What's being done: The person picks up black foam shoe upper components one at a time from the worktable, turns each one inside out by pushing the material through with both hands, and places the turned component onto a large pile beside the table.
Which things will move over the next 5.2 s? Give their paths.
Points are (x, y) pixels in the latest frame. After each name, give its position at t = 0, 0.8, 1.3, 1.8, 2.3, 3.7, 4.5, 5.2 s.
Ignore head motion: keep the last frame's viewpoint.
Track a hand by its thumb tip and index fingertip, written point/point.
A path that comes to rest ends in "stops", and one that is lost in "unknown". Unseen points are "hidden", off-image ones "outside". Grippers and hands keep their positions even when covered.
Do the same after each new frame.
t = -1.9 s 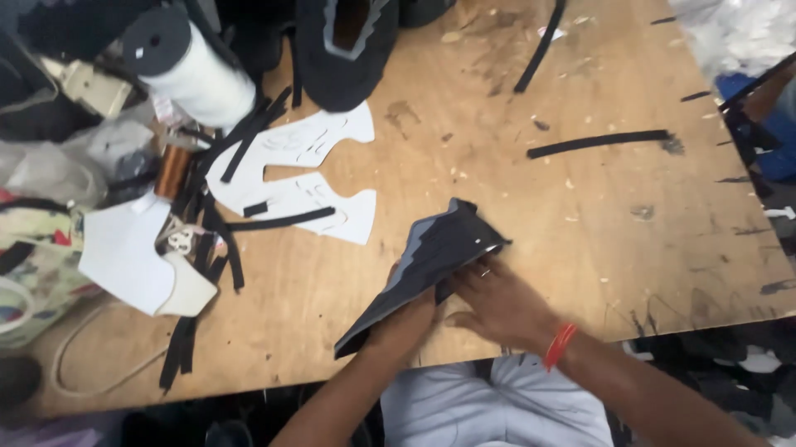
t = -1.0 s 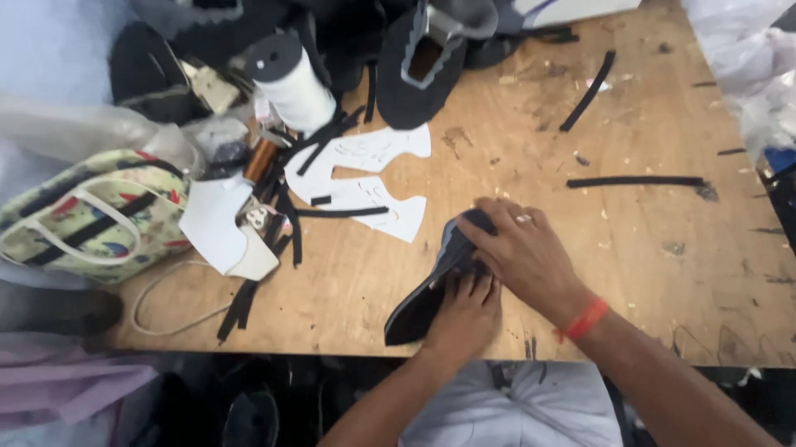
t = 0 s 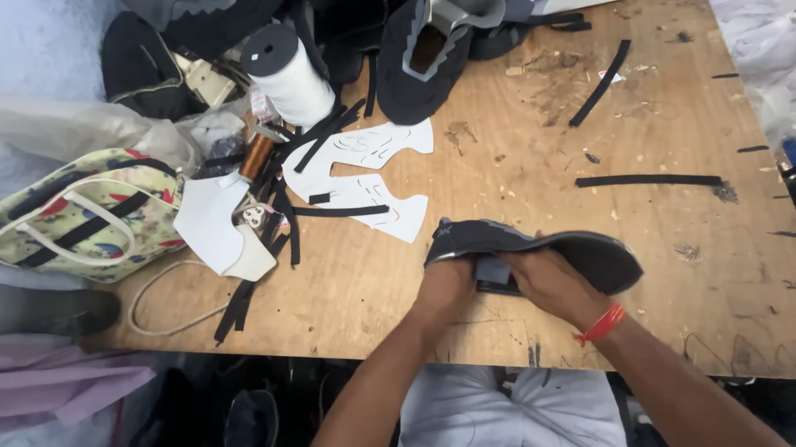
black and grey shoe upper: (532, 252) (538, 241) (533, 256) (533, 268) (549, 261) hidden hidden hidden
black and grey shoe upper: (425, 56) (425, 56) (425, 56) (425, 56) (425, 56) (454, 21) (502, 111) (498, 243)
black fabric strip: (648, 179) (648, 179) (648, 179) (648, 179) (648, 179) (654, 122) (647, 120) (647, 120)
left hand: (473, 266)/(480, 238) (479, 283)/(495, 259) (495, 302)/(493, 261) (522, 330)/(506, 271) (522, 351)/(512, 289) (443, 111)/(440, 86) (512, 143)/(490, 147) (408, 216)/(427, 184)
right hand: (509, 263)/(494, 248) (518, 255)/(515, 243) (533, 276)/(514, 256) (537, 321)/(512, 303) (507, 286)/(497, 268) (614, 190)/(630, 158) (593, 213)/(631, 168) (567, 282)/(531, 257)

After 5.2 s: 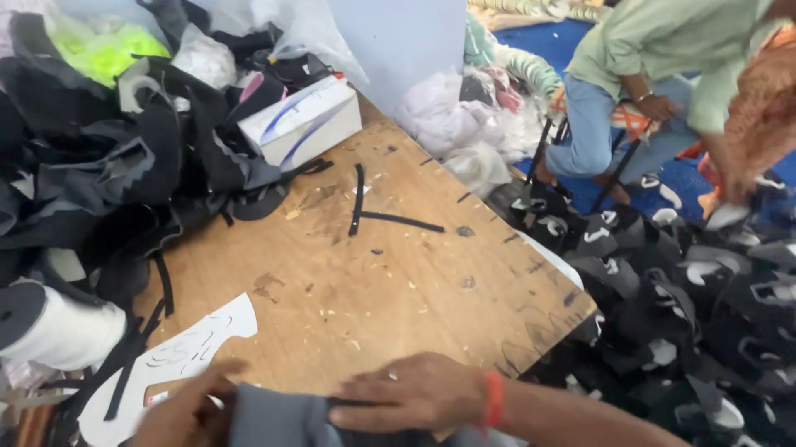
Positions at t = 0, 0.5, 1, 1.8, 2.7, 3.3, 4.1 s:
black and grey shoe upper: (298, 420) (299, 389) (301, 378) (312, 341) (309, 362) (335, 323) (339, 336)
left hand: (237, 417)/(244, 370) (343, 433)/(344, 417) (333, 367)/(326, 368) (314, 386)/(312, 363) (358, 379)/(343, 353) (356, 389)/(336, 365) (376, 410)/(374, 391)
right hand: (384, 408)/(338, 410) (349, 352)/(339, 343) (280, 441)/(279, 431) (340, 359)/(332, 351) (311, 403)/(331, 396) (355, 344)/(358, 340) (352, 393)/(346, 392)

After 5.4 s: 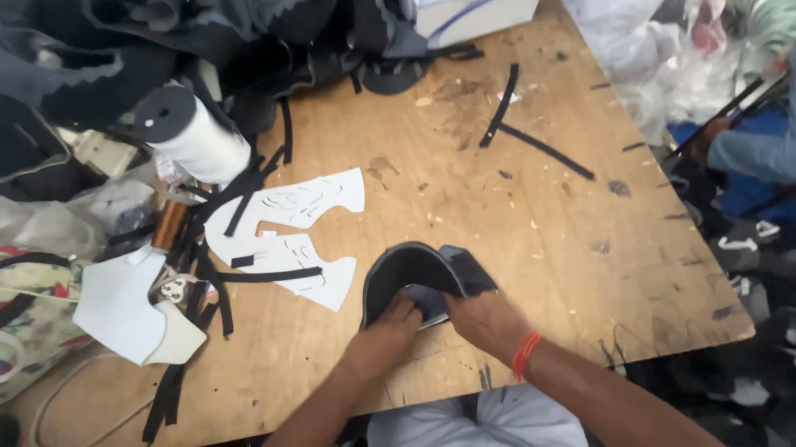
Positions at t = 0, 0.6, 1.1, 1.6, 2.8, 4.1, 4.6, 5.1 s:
black and grey shoe upper: (420, 279) (395, 274) (401, 266) (412, 286) (380, 281) (396, 287) (411, 289) (403, 297)
left hand: (403, 328)/(412, 311) (409, 318)/(414, 283) (404, 292)/(406, 275) (408, 362)/(406, 343) (402, 297)/(400, 287) (414, 287)/(409, 270) (418, 297)/(425, 282) (411, 337)/(404, 290)
right hand: (454, 305)/(444, 285) (427, 304)/(427, 300) (438, 301)/(433, 276) (448, 305)/(442, 297) (419, 315)/(415, 290) (432, 293)/(431, 284) (431, 312)/(425, 301) (422, 356)/(422, 308)

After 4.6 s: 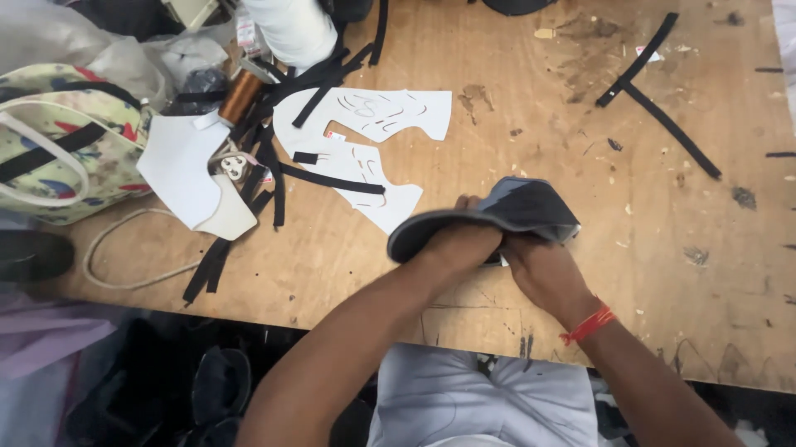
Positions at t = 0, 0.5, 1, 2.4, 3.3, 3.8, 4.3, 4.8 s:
black and grey shoe upper: (488, 221) (480, 229) (497, 213) (517, 200) (522, 216) (538, 220) (535, 223) (542, 216)
left hand: (493, 232)/(503, 218) (476, 271)/(484, 221) (493, 284)/(488, 244) (479, 231)/(448, 187) (477, 235)/(478, 210) (484, 231)/(482, 210) (479, 260)/(489, 227) (487, 259)/(492, 237)
right hand: (506, 251)/(501, 238) (486, 293)/(498, 245) (485, 247)/(484, 225) (511, 249)/(501, 260) (508, 234)/(489, 210) (496, 239)/(499, 204) (514, 235)/(506, 213) (520, 226)/(507, 206)

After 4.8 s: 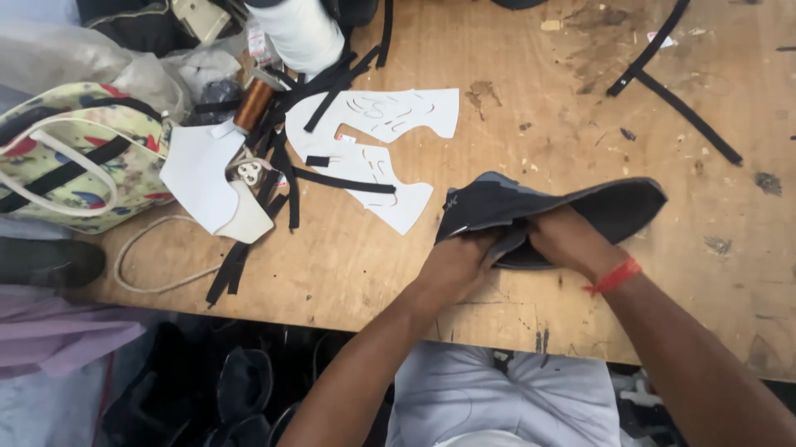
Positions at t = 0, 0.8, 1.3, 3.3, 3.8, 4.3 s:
black and grey shoe upper: (547, 214) (543, 235) (560, 226) hidden hidden hidden
black and grey shoe upper: hidden hidden hidden outside outside (398, 46)
black and grey shoe upper: hidden hidden hidden hidden outside (505, 75)
left hand: (495, 258)/(499, 236) (520, 305)/(505, 241) (534, 339)/(529, 259) outside outside (424, 42)/(386, 54)
right hand: (527, 225)/(513, 206) (539, 291)/(514, 268) (538, 235)/(533, 214) unknown

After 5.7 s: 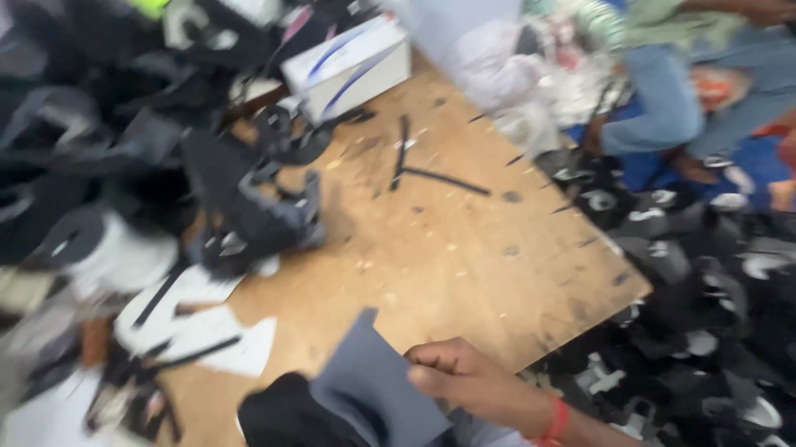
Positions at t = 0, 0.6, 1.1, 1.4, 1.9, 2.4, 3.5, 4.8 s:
black and grey shoe upper: (342, 397) (328, 413) (367, 335) (351, 323) (371, 301) (379, 309) (369, 299) (375, 294)
right hand: (412, 381)/(423, 393) (461, 412)/(456, 397) (407, 425)/(370, 415) (401, 338)/(374, 320) (393, 333)/(384, 315) (393, 326)/(399, 324) (386, 323)/(383, 311) (391, 324)/(394, 323)

